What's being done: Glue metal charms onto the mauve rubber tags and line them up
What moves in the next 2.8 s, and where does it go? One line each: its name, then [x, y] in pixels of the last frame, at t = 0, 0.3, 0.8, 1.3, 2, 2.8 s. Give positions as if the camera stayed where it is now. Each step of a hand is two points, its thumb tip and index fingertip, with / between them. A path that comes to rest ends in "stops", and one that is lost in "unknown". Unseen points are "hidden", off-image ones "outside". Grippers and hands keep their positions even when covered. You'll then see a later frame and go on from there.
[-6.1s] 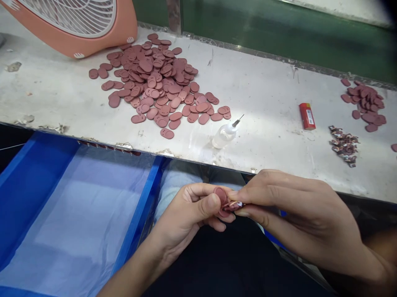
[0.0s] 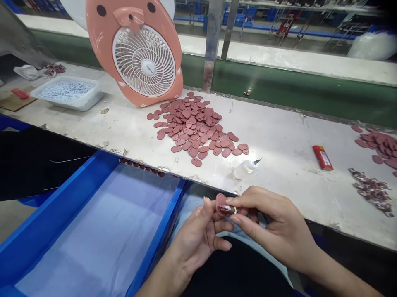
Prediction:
clear glue bottle with needle tip: [244, 170] [244, 170] [244, 170] [244, 170] [244, 170] [238, 196]
mauve oval rubber tag: [221, 205] [204, 195] [158, 187] [162, 177] [165, 175] [165, 175]
small metal charm: [228, 210] [199, 209] [153, 193] [160, 179] hidden hidden
mauve oval rubber tag: hidden hidden hidden hidden [142, 186] [227, 219]
left hand: [211, 196]/[230, 206] [207, 214]/[198, 213] [164, 185]/[163, 186] [168, 177]/[163, 179] [153, 175]/[152, 175] [232, 231]/[228, 213]
right hand: [233, 215]/[225, 204] [210, 215]/[205, 205] [212, 221]/[205, 214] [231, 213]/[223, 208] [249, 194]/[260, 180] [224, 205]/[222, 198]

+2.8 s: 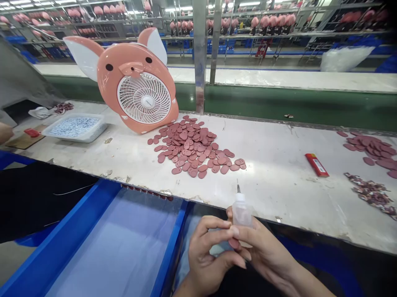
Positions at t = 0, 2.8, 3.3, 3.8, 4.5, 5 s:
clear glue bottle with needle tip: [242, 216] hidden [307, 260] [313, 226] [251, 181] [255, 184]
mauve oval rubber tag: [234, 243] [226, 233] [227, 234] [217, 225] [210, 206] [212, 210]
left hand: [240, 256]/[233, 236] [220, 234]/[226, 218] [221, 235]/[228, 220] [216, 218]/[217, 211] [210, 200]/[208, 196] unknown

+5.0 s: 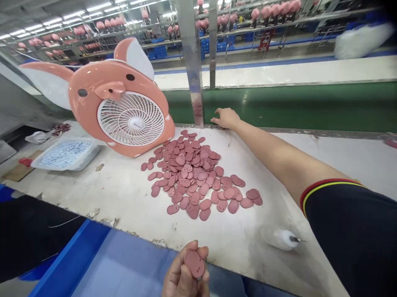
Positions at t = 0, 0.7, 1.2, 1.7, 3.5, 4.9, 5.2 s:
small metal charm: hidden [337, 190] outside outside outside outside outside
right hand: [211, 120]/[216, 117] [336, 196]/[310, 175] outside outside outside outside outside

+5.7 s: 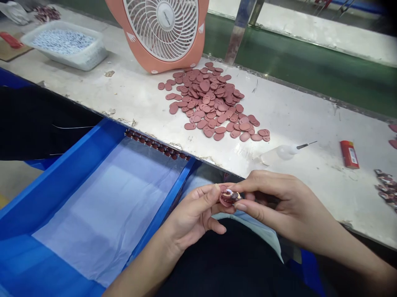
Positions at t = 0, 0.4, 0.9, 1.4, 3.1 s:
clear glue bottle with needle tip: [279, 154] [279, 154] [279, 154] [279, 154] [281, 188]
mauve oval rubber tag: [226, 197] [209, 176] [181, 172] [173, 160] [198, 155]
small metal charm: [231, 196] [211, 186] [175, 174] [170, 161] hidden
left hand: [220, 187]/[234, 190] [199, 186]/[196, 186] [178, 173]/[177, 174] [179, 159]/[174, 161] [252, 207]/[243, 213]
right hand: [236, 204]/[225, 193] [215, 192]/[213, 184] [203, 207]/[198, 199] [228, 208]/[223, 203] [257, 203]/[250, 185]

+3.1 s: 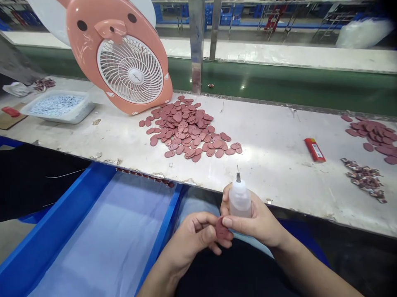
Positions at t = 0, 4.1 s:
clear glue bottle with needle tip: [240, 202] [304, 212]
mauve oval rubber tag: [222, 229] [206, 222]
left hand: [220, 226]/[223, 232] [205, 228]/[207, 208]
right hand: [222, 222]/[224, 202] [371, 221]/[274, 189]

